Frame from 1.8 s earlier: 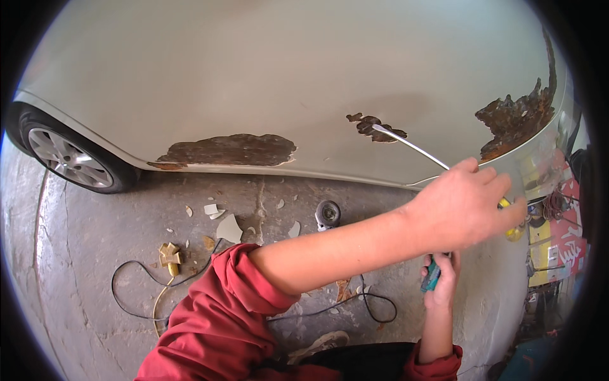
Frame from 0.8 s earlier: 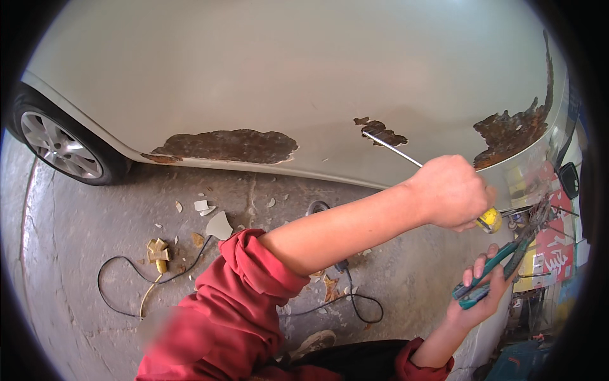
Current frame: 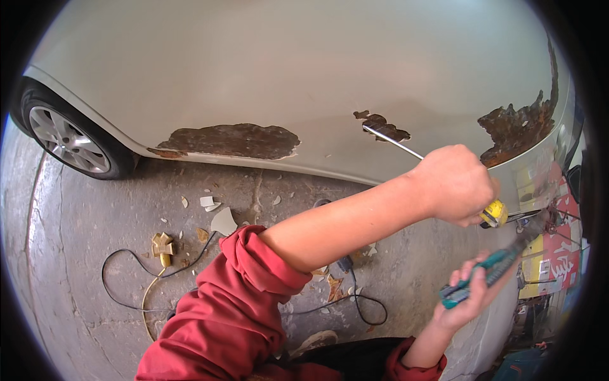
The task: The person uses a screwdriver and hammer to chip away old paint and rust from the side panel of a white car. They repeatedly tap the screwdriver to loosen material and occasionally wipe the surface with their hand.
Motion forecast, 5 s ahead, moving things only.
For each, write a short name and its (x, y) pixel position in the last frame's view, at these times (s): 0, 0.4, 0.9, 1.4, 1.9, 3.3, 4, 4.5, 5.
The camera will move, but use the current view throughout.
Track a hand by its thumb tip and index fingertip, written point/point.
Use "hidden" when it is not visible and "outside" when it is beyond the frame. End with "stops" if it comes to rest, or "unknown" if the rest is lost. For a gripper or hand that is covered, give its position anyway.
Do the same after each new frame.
yellow-handled screwdriver: (419, 157) (420, 154) (419, 155) (416, 160) (416, 159) (393, 167) (392, 169) (393, 168) (397, 172)
teal-handled pliers: (500, 262) (501, 258) (518, 274) (512, 270) (497, 268) (441, 260) (426, 260) (436, 266) (435, 263)
left hand: (469, 216)/(469, 191) (469, 212)/(470, 189) (467, 211)/(469, 189) (463, 220)/(463, 197) (462, 210)/(462, 192) (418, 208)/(416, 207) (410, 211)/(410, 209) (414, 210)/(413, 209) (417, 217)/(417, 214)
right hand: (481, 271)/(513, 248) (478, 267)/(516, 244) (490, 266)/(526, 248) (491, 268)/(523, 256) (465, 263)/(505, 240) (438, 266)/(436, 254) (424, 267)/(420, 258) (435, 266)/(435, 253) (430, 267)/(432, 252)

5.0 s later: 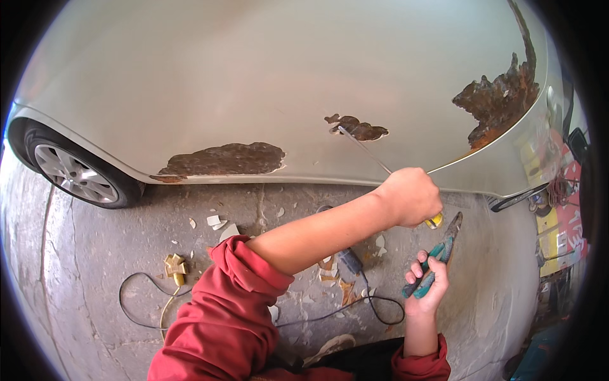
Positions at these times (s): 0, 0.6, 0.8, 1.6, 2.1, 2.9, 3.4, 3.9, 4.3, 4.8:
yellow-handled screwdriver: (386, 169) (382, 167) (381, 165) (393, 151) (381, 138) (398, 155) (388, 153) (385, 160) (405, 163) (405, 166)
teal-handled pliers: (439, 254) (447, 261) (436, 251) (497, 249) (511, 237) (547, 275) (520, 265) (507, 247) (498, 256) (478, 247)
left hand: (412, 210)/(412, 208) (410, 209)/(409, 205) (411, 209)/(410, 204) (460, 205)/(453, 190) (471, 192)/(463, 170) (466, 215)/(464, 196) (464, 200)/(457, 184) (451, 209)/(450, 187) (459, 216)/(459, 198) (456, 209)/(454, 195)
right hand: (433, 259)/(435, 243) (434, 262)/(447, 239) (428, 262)/(440, 237) (470, 264)/(516, 226) (453, 266)/(528, 219) (519, 263)/(566, 242) (479, 272)/(528, 238) (465, 264)/(523, 231) (461, 270)/(509, 234) (453, 266)/(499, 229)

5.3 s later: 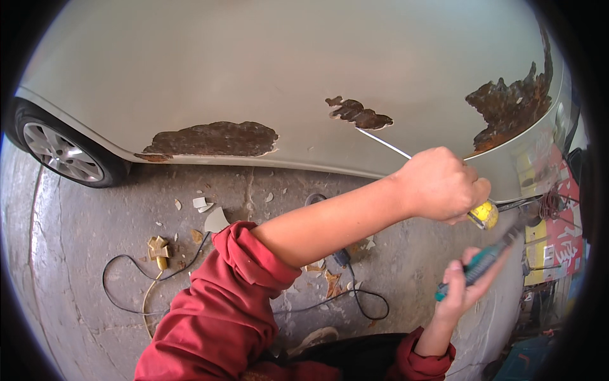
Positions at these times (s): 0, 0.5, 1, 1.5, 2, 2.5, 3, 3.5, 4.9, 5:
yellow-handled screwdriver: (407, 156) (409, 155) (406, 155) (405, 156) (398, 158) (397, 156) (397, 154) (393, 155) (363, 158) (362, 160)
teal-handled pliers: (481, 262) (517, 277) (504, 275) (487, 264) (469, 245) (474, 247) (494, 258) (519, 279) (447, 221) (456, 240)
left hand: (457, 208)/(460, 192) (459, 205)/(461, 188) (454, 206)/(458, 188) (450, 213)/(457, 190) (449, 208)/(455, 189) (453, 214)/(452, 191) (452, 208)/(452, 186) (445, 210)/(450, 187) (427, 199)/(426, 179) (421, 196)/(418, 176)
right hand: (461, 265)/(506, 241) (497, 271)/(524, 260) (480, 263)/(510, 243) (466, 260)/(507, 233) (435, 256)/(484, 218) (441, 259)/(493, 231) (471, 262)/(512, 241) (487, 267)/(518, 252) (422, 246)/(470, 209) (430, 246)/(483, 213)

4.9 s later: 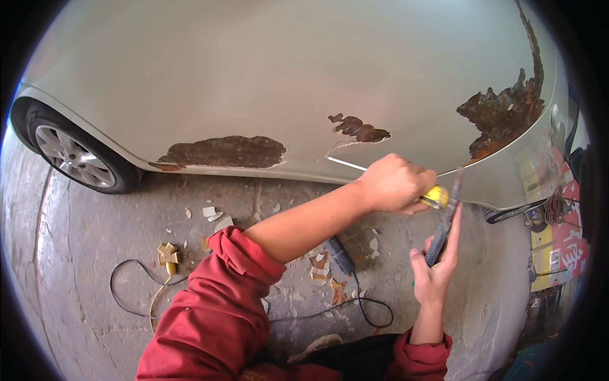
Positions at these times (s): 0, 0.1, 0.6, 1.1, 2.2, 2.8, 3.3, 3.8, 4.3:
yellow-handled screwdriver: (364, 170) (363, 171) (383, 172) (384, 171) (374, 167) (355, 174) (408, 184) (403, 170) (401, 167)
teal-handled pliers: (444, 227) (453, 244) (492, 257) (474, 262) (466, 283) (461, 258) (479, 252) (468, 265) (464, 256)
left hand: (425, 206)/(423, 187) (419, 204)/(416, 185) (428, 226)/(432, 207) (427, 221)/(431, 202) (431, 223)/(428, 199) (416, 212)/(410, 193) (449, 235)/(447, 227) (448, 219)/(448, 209) (451, 213)/(451, 202)
right hand: (421, 251)/(466, 214) (429, 251)/(479, 218) (465, 260)/(503, 245) (451, 265)/(489, 249) (424, 267)/(482, 243) (427, 261)/(485, 234) (461, 260)/(487, 244) (441, 273)/(478, 244) (434, 272)/(480, 243)

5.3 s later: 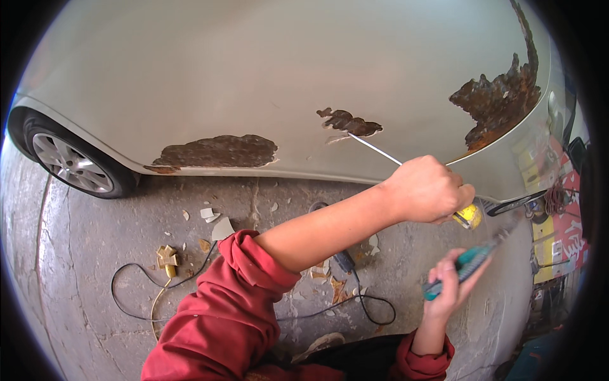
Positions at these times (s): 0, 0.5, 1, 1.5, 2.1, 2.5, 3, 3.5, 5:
yellow-handled screwdriver: (398, 163) (380, 159) (404, 162) (391, 156) (384, 154) (386, 154) (384, 154) (378, 156) (362, 168)
teal-handled pliers: (473, 259) (450, 241) (491, 257) (508, 284) (464, 246) (519, 276) (517, 279) (517, 294) (450, 253)
left hand: (444, 208)/(447, 195) (431, 194)/(435, 180) (453, 209)/(451, 200) (454, 195)/(449, 190) (447, 199)/(444, 183) (445, 200)/(448, 184) (442, 196)/(440, 184) (435, 202)/(436, 186) (419, 213)/(415, 202)
right hand: (443, 266)/(481, 238) (424, 260)/(464, 223) (468, 259)/(495, 243) (484, 275)/(509, 253) (450, 261)/(497, 229) (486, 273)/(521, 256) (482, 271)/(513, 253) (476, 271)/(498, 258) (412, 268)/(472, 236)

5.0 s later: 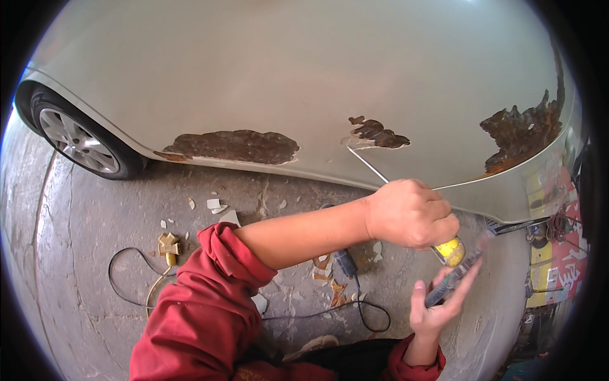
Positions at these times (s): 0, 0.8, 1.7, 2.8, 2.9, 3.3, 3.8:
yellow-handled screwdriver: (385, 180) (383, 175) (386, 176) (361, 181) (361, 179) (390, 179) (383, 176)
teal-handled pliers: (458, 273) (462, 280) (490, 302) (451, 282) (485, 293) (490, 302) (485, 319)
left hand: (434, 232)/(434, 221) (437, 231)/(440, 216) (436, 236)/(433, 222) (410, 225)/(412, 210) (413, 224)/(413, 209) (439, 233)/(439, 225) (431, 229)/(433, 218)
right hand: (420, 284)/(480, 260) (433, 286)/(486, 260) (441, 294)/(503, 283) (423, 285)/(480, 262) (440, 288)/(498, 277) (445, 297)/(493, 285) (442, 299)/(472, 280)

